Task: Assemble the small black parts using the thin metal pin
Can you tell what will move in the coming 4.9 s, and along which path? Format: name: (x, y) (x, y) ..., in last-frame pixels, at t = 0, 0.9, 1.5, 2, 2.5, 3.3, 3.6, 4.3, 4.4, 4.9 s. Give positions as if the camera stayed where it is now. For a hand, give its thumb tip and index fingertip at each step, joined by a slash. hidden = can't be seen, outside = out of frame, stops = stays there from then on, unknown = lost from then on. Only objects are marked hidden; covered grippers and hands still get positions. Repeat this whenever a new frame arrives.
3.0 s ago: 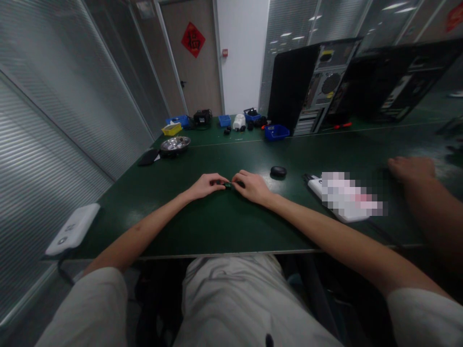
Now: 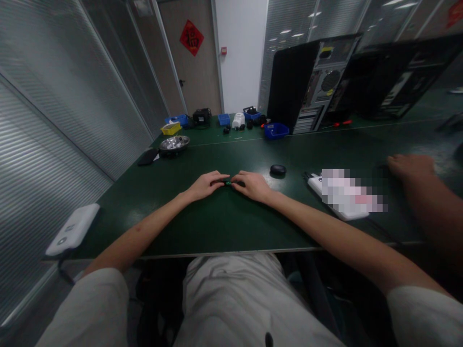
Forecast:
small black plastic part: (223, 181) (218, 179) (229, 188) (220, 179) (147, 171) (145, 170) hidden hidden hidden hidden
left hand: (223, 184)/(231, 177) (219, 179)/(222, 177) (236, 191)/(235, 190) (223, 182)/(224, 179) (148, 173)/(146, 169) (144, 171)/(146, 169) unknown
right hand: (234, 185)/(232, 183) (234, 187)/(232, 183) (240, 181)/(240, 179) stops

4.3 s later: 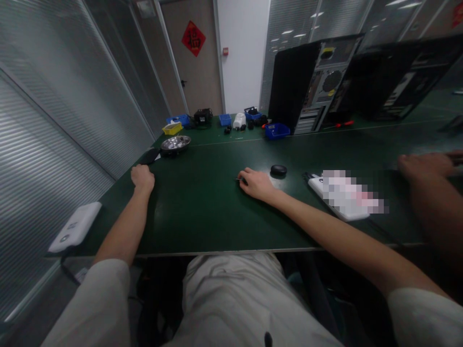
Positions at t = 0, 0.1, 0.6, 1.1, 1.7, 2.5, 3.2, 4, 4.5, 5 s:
left hand: (150, 173)/(148, 171) (150, 173)/(147, 171) (151, 171)/(148, 170) (147, 171)/(148, 167) (147, 171)/(146, 171) (184, 164)/(184, 164) (227, 190)/(229, 183) (227, 190)/(230, 187) stops

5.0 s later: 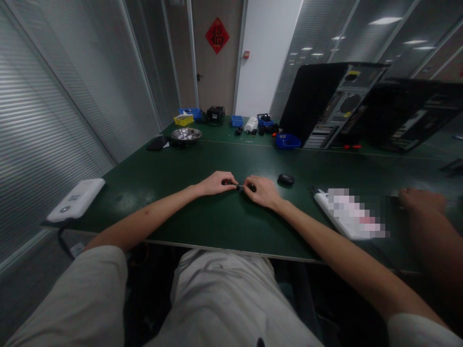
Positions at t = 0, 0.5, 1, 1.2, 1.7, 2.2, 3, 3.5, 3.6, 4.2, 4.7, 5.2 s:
small black plastic part: (231, 182) (231, 183) (231, 182) (230, 183) (231, 182) (231, 184) (231, 180) (223, 173) (202, 162) (156, 153) hidden hidden
left hand: (236, 189)/(237, 187) (237, 188)/(240, 187) (236, 188)/(240, 185) (236, 189)/(241, 186) (237, 188)/(241, 185) (237, 188)/(243, 182) (234, 185)/(239, 184) (223, 174)/(227, 170) (203, 164)/(206, 158) (157, 156)/(157, 154) (156, 157)/(156, 155) unknown

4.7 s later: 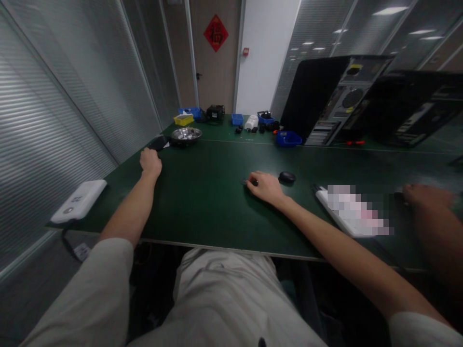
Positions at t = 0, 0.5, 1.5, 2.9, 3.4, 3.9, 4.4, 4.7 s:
small black plastic part: hidden hidden (159, 154) (232, 181) (232, 181) (232, 181) (233, 182) (223, 178)

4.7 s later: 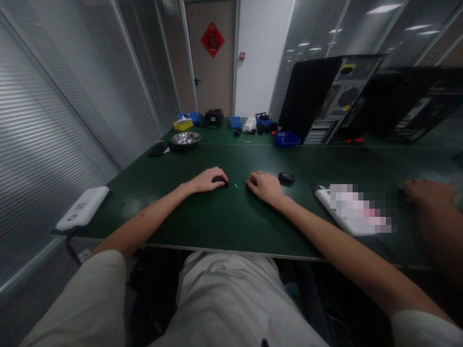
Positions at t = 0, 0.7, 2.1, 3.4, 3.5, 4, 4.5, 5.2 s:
small black plastic part: (222, 180) (216, 171) hidden hidden hidden hidden hidden hidden
left hand: (226, 184)/(229, 183) (216, 173)/(220, 169) (159, 161)/(159, 161) (158, 161)/(159, 161) (159, 162)/(159, 160) stops

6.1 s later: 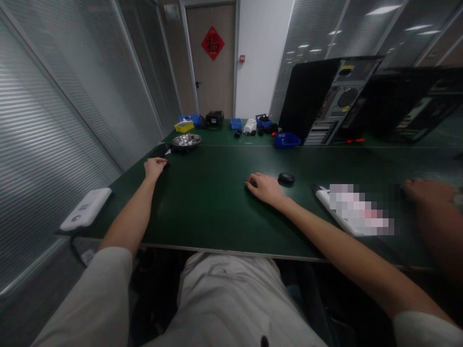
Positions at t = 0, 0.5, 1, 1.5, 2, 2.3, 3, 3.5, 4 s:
small black plastic part: (166, 163) (169, 163) (169, 164) (167, 164) (165, 164) (168, 164) (176, 162) (235, 184) (233, 183)
left hand: (165, 165)/(166, 162) (168, 165)/(171, 164) (170, 168)/(171, 163) (171, 167)/(172, 166) (167, 159)/(165, 160) (173, 161)/(171, 161) (180, 165)/(181, 160) (236, 190)/(244, 187) (235, 187)/(240, 182)

